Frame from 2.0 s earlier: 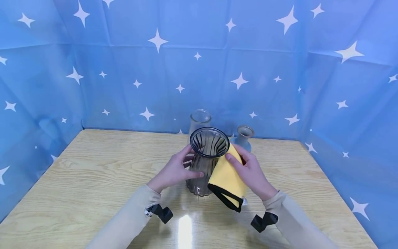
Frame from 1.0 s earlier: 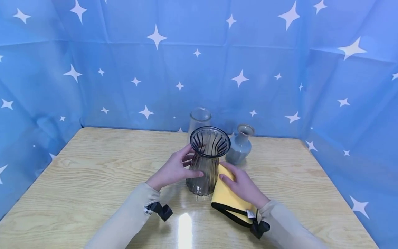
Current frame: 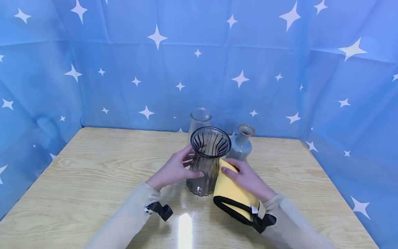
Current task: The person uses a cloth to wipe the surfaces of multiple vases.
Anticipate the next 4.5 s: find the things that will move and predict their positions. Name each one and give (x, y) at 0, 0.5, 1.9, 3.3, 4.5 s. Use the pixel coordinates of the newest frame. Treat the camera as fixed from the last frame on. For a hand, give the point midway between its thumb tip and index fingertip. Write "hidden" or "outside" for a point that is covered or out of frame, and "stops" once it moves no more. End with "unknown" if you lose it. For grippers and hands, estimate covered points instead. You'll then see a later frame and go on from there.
yellow cloth with black trim: (234, 194) (232, 175) (232, 198) (229, 180) (231, 196)
right hand: (226, 166) (235, 141) (223, 170) (229, 149) (223, 168)

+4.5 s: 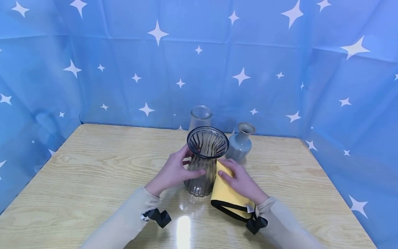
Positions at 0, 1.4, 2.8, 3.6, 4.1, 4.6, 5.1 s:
smoky gray ribbed glass vase: (203, 163) (201, 164) (203, 168) (197, 167) (180, 158) (162, 144) (147, 132)
yellow cloth with black trim: (230, 194) (230, 192) (230, 198) (238, 207) (240, 203) (243, 196) (244, 195)
left hand: (208, 160) (205, 159) (211, 166) (203, 166) (186, 157) (168, 141) (152, 130)
right hand: (223, 166) (220, 167) (222, 167) (224, 178) (231, 173) (239, 168) (240, 167)

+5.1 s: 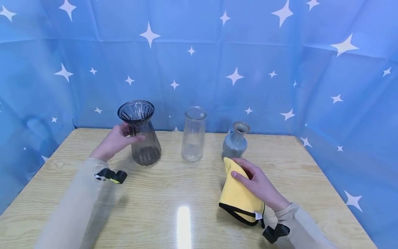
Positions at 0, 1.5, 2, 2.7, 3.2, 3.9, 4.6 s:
smoky gray ribbed glass vase: (142, 134) (122, 123) stops
clear glass vase: (194, 135) (194, 135) (194, 135) (194, 135) (194, 136) (194, 148) (192, 154)
yellow cloth with black trim: (240, 194) (239, 199) (238, 200) (240, 202) (239, 203) (228, 187) (210, 169)
left hand: (146, 132) (118, 127) (163, 141) (196, 141) (198, 139) (196, 153) (199, 154)
right hand: (236, 166) (232, 172) (230, 173) (233, 175) (233, 175) (230, 159) (216, 138)

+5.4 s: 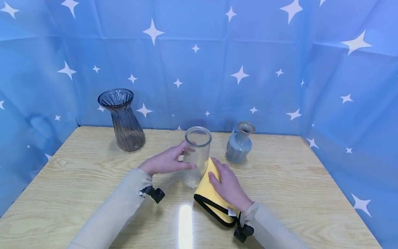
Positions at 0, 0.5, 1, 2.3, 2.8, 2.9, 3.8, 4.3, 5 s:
yellow cloth with black trim: (214, 196) (217, 200) (221, 191) (220, 188) (219, 200) (220, 201) (221, 186) (216, 175) (216, 195)
right hand: (215, 165) (213, 174) (216, 162) (215, 158) (211, 174) (211, 175) (215, 154) (216, 143) (215, 162)

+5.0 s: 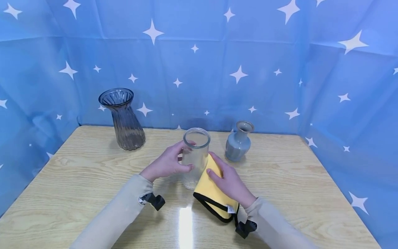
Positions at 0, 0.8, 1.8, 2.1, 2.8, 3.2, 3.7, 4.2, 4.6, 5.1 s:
yellow cloth with black trim: (215, 192) (216, 199) (215, 172) (213, 178) (217, 197) (216, 199) (218, 198) (216, 179) (215, 171) (213, 189)
left hand: (200, 157) (199, 156) (198, 157) (197, 157) (197, 158) (194, 151) (197, 153) stops
right hand: (213, 160) (210, 173) (214, 141) (214, 147) (211, 169) (210, 173) (210, 171) (213, 150) (214, 142) (213, 157)

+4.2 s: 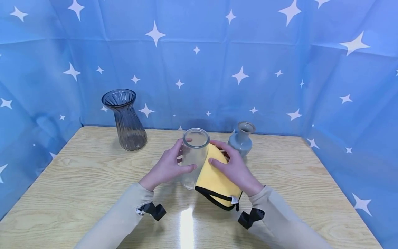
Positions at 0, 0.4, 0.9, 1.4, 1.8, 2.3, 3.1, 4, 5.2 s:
yellow cloth with black trim: (218, 180) (217, 172) (215, 189) (216, 200) (216, 200) (221, 187) (222, 176) (223, 198) (221, 188)
left hand: (199, 153) (201, 154) (201, 152) (201, 155) (200, 155) (202, 155) (208, 156) (207, 157) (201, 155)
right hand: (214, 150) (216, 143) (214, 158) (210, 173) (210, 174) (215, 157) (223, 144) (219, 169) (218, 158)

